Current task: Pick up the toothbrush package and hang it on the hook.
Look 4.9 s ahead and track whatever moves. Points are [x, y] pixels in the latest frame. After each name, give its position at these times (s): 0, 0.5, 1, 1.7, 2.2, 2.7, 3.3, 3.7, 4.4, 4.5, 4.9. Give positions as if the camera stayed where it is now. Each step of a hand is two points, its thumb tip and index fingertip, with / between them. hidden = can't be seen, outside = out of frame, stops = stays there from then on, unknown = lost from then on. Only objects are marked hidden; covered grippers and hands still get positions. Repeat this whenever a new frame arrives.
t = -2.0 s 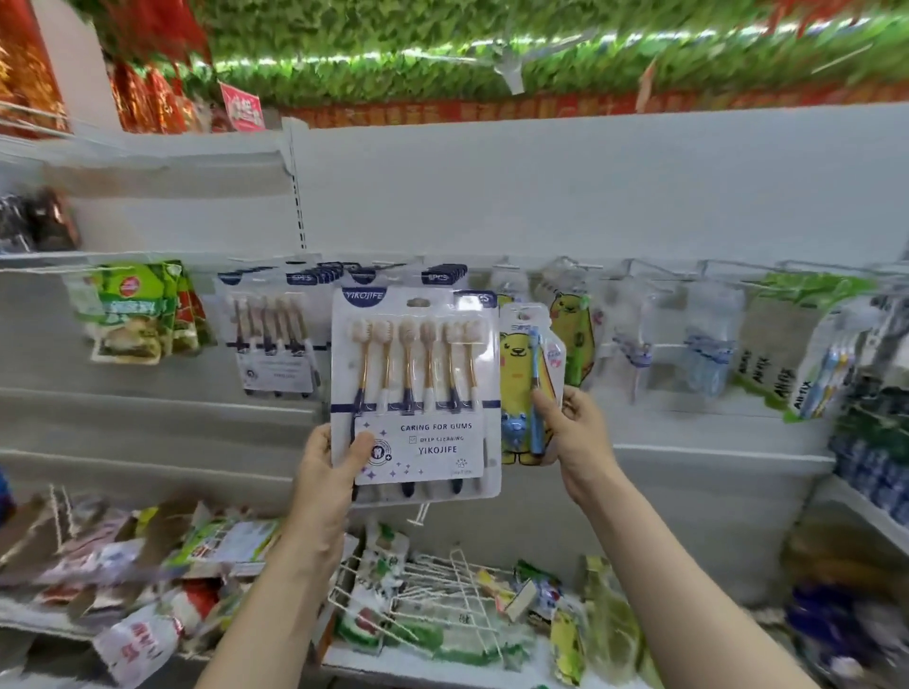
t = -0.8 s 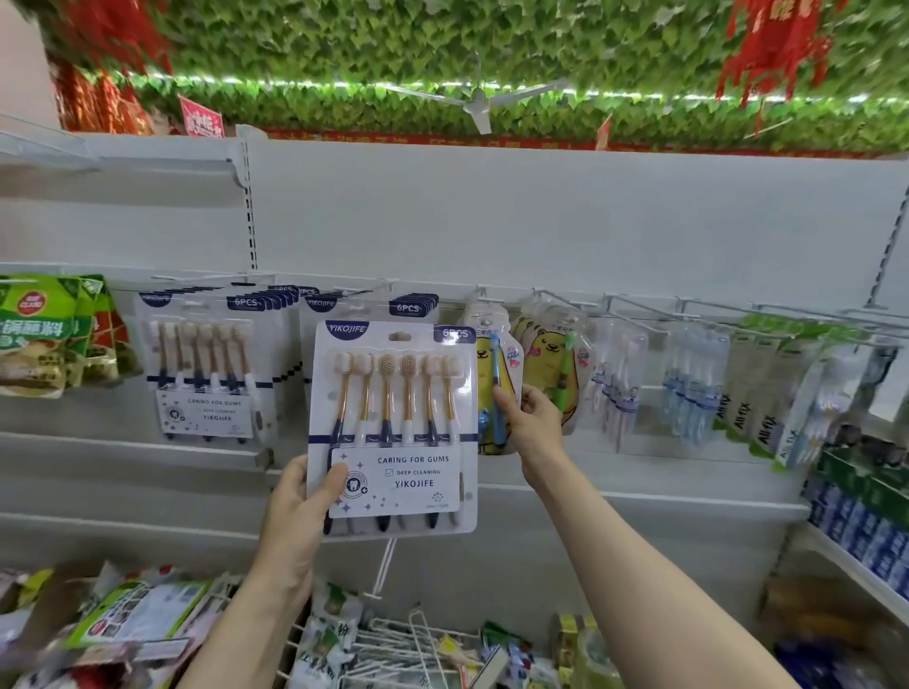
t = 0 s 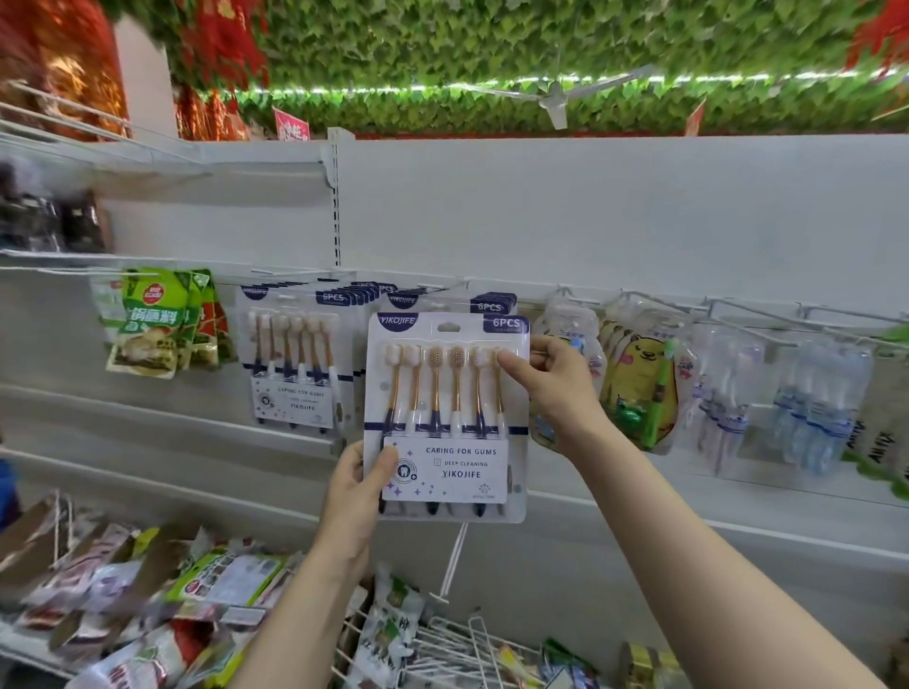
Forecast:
white six-pack of toothbrushes: [447, 416] [440, 387] [448, 377] [442, 375] [441, 375] [443, 375] [443, 375] hidden hidden hidden hidden
yellow bear pack with blue toothbrush: [571, 362] [571, 362] [571, 362] [571, 362] [571, 362] [551, 377] [561, 383] stops
left hand: [396, 449]/[394, 441] [388, 413]/[389, 410] [402, 401]/[398, 397] [396, 404]/[391, 406] [392, 403]/[387, 398] [429, 484]/[414, 491] outside outside outside outside outside
right hand: [498, 352]/[512, 342] [481, 330]/[498, 321] [486, 331]/[505, 323] [476, 335]/[497, 324] [474, 339]/[498, 330] [527, 413]/[550, 407] outside outside outside outside outside

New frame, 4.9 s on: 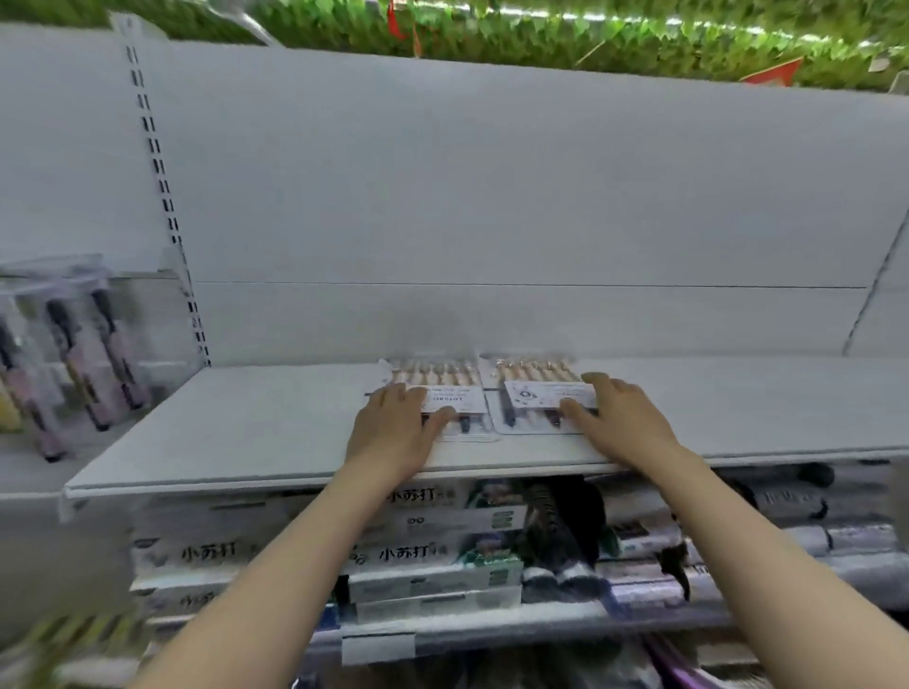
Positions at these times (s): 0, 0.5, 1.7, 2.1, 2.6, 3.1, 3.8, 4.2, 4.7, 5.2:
white six-pack of toothbrushes: [440, 395] [431, 397] [425, 433] [402, 455] outside hidden hidden hidden outside outside
white six-pack of toothbrushes: [540, 392] [538, 390] [560, 356] [545, 353] [325, 389] outside outside outside outside outside
left hand: [450, 407]/[421, 390] [438, 402]/[402, 385] [432, 432]/[337, 445] [401, 478]/[346, 496] outside unknown
right hand: [565, 400]/[586, 376] [571, 364]/[592, 357] [595, 373]/[596, 364] [585, 379]/[586, 368] [368, 447]/[376, 422] outside outside outside outside outside

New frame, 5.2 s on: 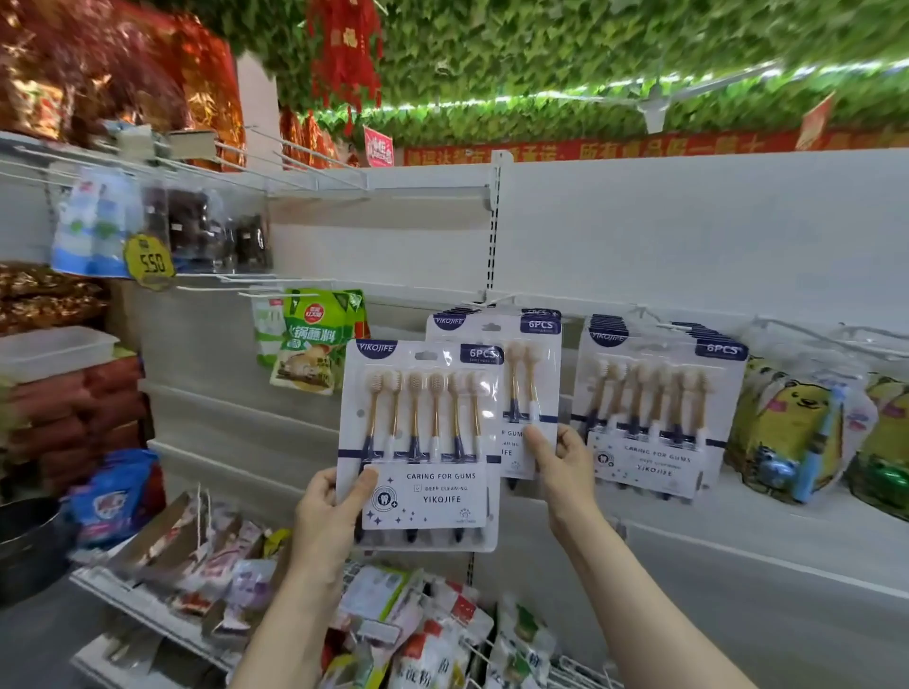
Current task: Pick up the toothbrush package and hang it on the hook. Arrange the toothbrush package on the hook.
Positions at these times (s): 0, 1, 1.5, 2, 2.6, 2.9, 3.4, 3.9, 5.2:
white six-pack of toothbrushes: [420, 445] [427, 441] [466, 409] [480, 400] [476, 393] [473, 385] [486, 389] stops
white six-pack of toothbrushes: [500, 398] [482, 386] hidden hidden hidden hidden hidden hidden hidden
left hand: [374, 472]/[366, 471] [376, 455]/[370, 454] [421, 422]/[416, 423] [440, 416]/[432, 417] [434, 389]/[410, 374] [462, 344]/[454, 287] [470, 361]/[474, 304] [477, 361]/[481, 304] [479, 285]/[496, 303]
right hand: [526, 428]/[531, 427] [513, 418]/[529, 423] [502, 340]/[533, 340] [516, 340]/[542, 335] [514, 336]/[549, 314] [495, 337]/[520, 290] [489, 354]/[501, 304] [486, 358]/[497, 305] [500, 295]/[506, 301]

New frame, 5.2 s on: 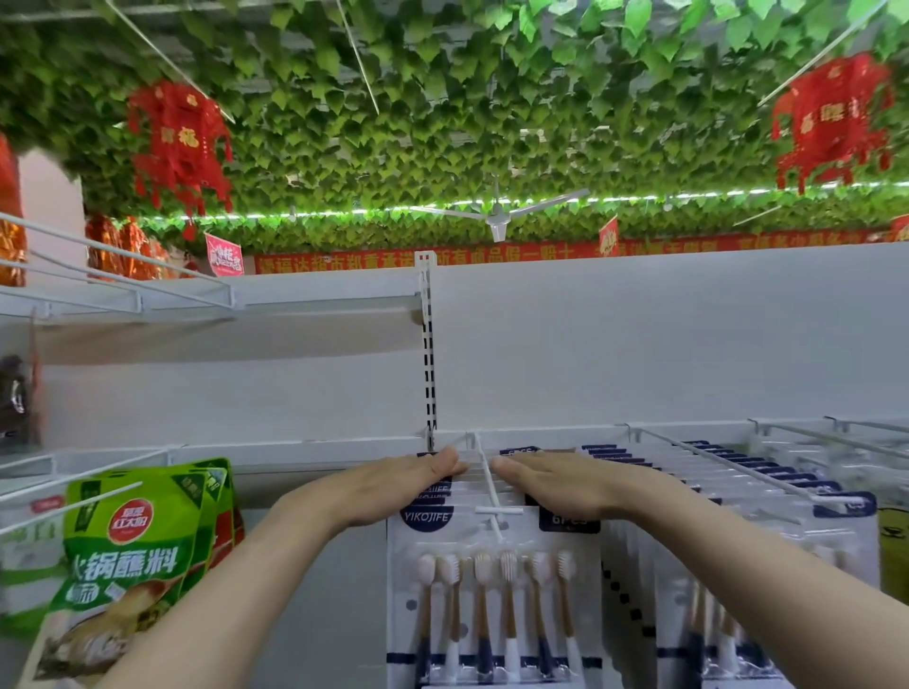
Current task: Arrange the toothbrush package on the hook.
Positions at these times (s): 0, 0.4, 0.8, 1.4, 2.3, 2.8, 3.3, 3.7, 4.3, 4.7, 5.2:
white six-pack of toothbrushes: [767, 597] [767, 597] [767, 597] [767, 597] [767, 597] [755, 625] [748, 616] [748, 612] [735, 611] [724, 614] [730, 607]
white six-pack of toothbrushes: [494, 614] [497, 621] [497, 632] [498, 620] [475, 621] stops
left hand: [459, 445]/[474, 461] [469, 446]/[474, 448] [477, 452]/[479, 446] [484, 553]/[492, 468] [543, 434]/[513, 359] [777, 550]/[705, 470] [741, 522]/[708, 462] [743, 479]/[706, 457] [707, 441]/[677, 436] [697, 441]/[676, 438] [710, 447]/[697, 435]
right hand: [493, 458]/[486, 455] [492, 440]/[491, 448] [481, 435]/[481, 438] [518, 534]/[499, 473] [647, 465]/[625, 406] [812, 513]/[769, 449] [783, 510]/[742, 470] [772, 461]/[722, 443] [733, 440]/[689, 437] [705, 429]/[671, 436] [728, 447]/[686, 444]

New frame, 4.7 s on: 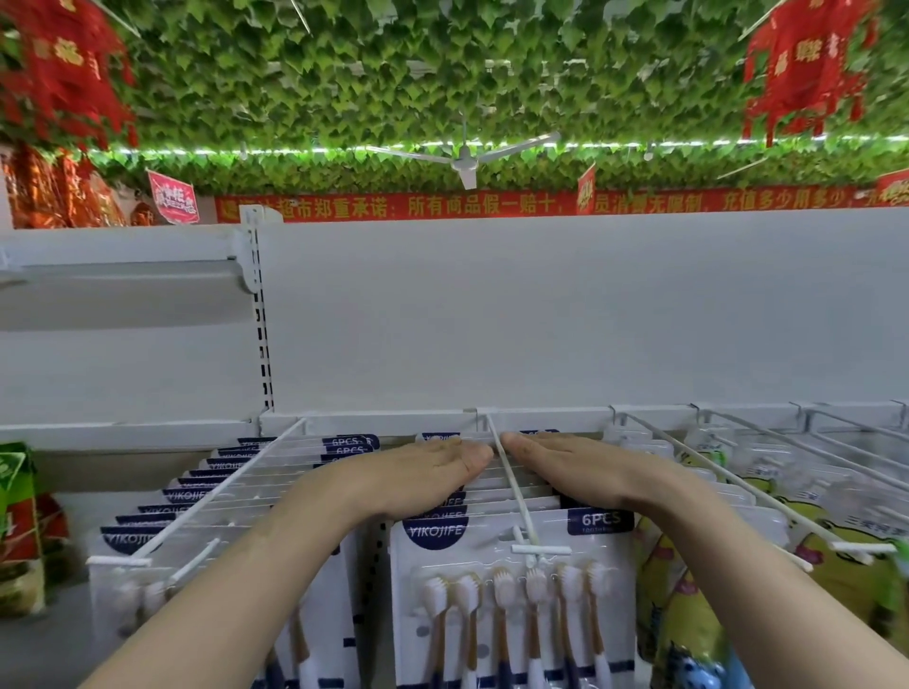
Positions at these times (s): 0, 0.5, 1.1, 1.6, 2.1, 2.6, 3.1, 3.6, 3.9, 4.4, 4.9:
white six-pack of toothbrushes: [511, 625] [511, 622] [508, 627] [515, 623] [504, 619] [461, 589] stops
yellow bear pack with blue toothbrush: [703, 632] [703, 632] [703, 632] [703, 632] [703, 632] [703, 632] [703, 632] [690, 593] [700, 593] [715, 595] [703, 605]
left hand: [491, 446]/[495, 435] [490, 457]/[504, 435] [492, 490]/[510, 458] [495, 541]/[508, 466] [490, 503]/[511, 449] [691, 415]/[682, 369] [679, 443]/[667, 426] [674, 467]/[668, 458] [678, 475]/[666, 468] [713, 465]/[693, 462] [702, 491]/[679, 478]
right hand: [505, 432]/[495, 431] [518, 456]/[493, 445] [543, 480]/[508, 460] [538, 541]/[511, 469] [554, 534]/[544, 466] [760, 397]/[720, 355] [709, 430]/[693, 415] [687, 463]/[680, 448] [683, 476]/[698, 467] [714, 460]/[709, 455] [702, 487]/[711, 479]

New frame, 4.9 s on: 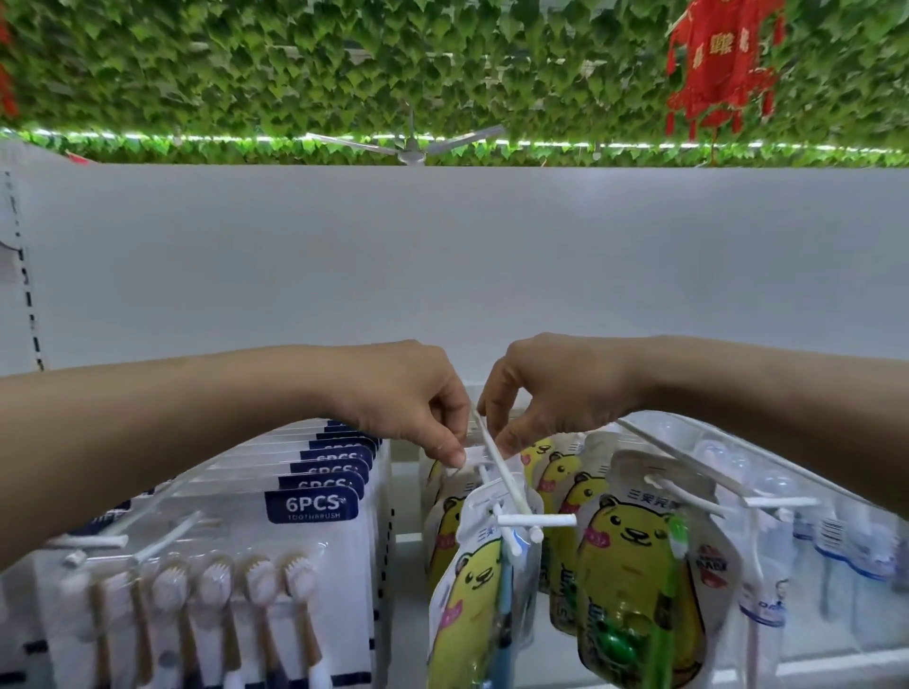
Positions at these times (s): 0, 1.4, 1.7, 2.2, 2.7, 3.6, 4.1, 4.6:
yellow bear pack with blue toothbrush: [476, 604] [478, 574] stops
yellow bear pack with green toothbrush: [646, 580] [646, 580] [646, 580] [646, 580] [646, 580] [646, 580] [664, 585] [631, 572]
left hand: [476, 467]/[459, 453] [559, 391]/[549, 382] [579, 421]/[569, 413] [567, 423]/[549, 413] [626, 420]/[605, 417] [631, 424]/[609, 410] [651, 483]/[629, 461] [645, 471]/[627, 459]
right hand: [474, 463]/[487, 453] [604, 389]/[606, 381] [612, 427]/[607, 419] [593, 423]/[593, 413] [645, 423]/[642, 419] [639, 435]/[634, 427] [694, 501]/[685, 481] [666, 480]/[656, 463]

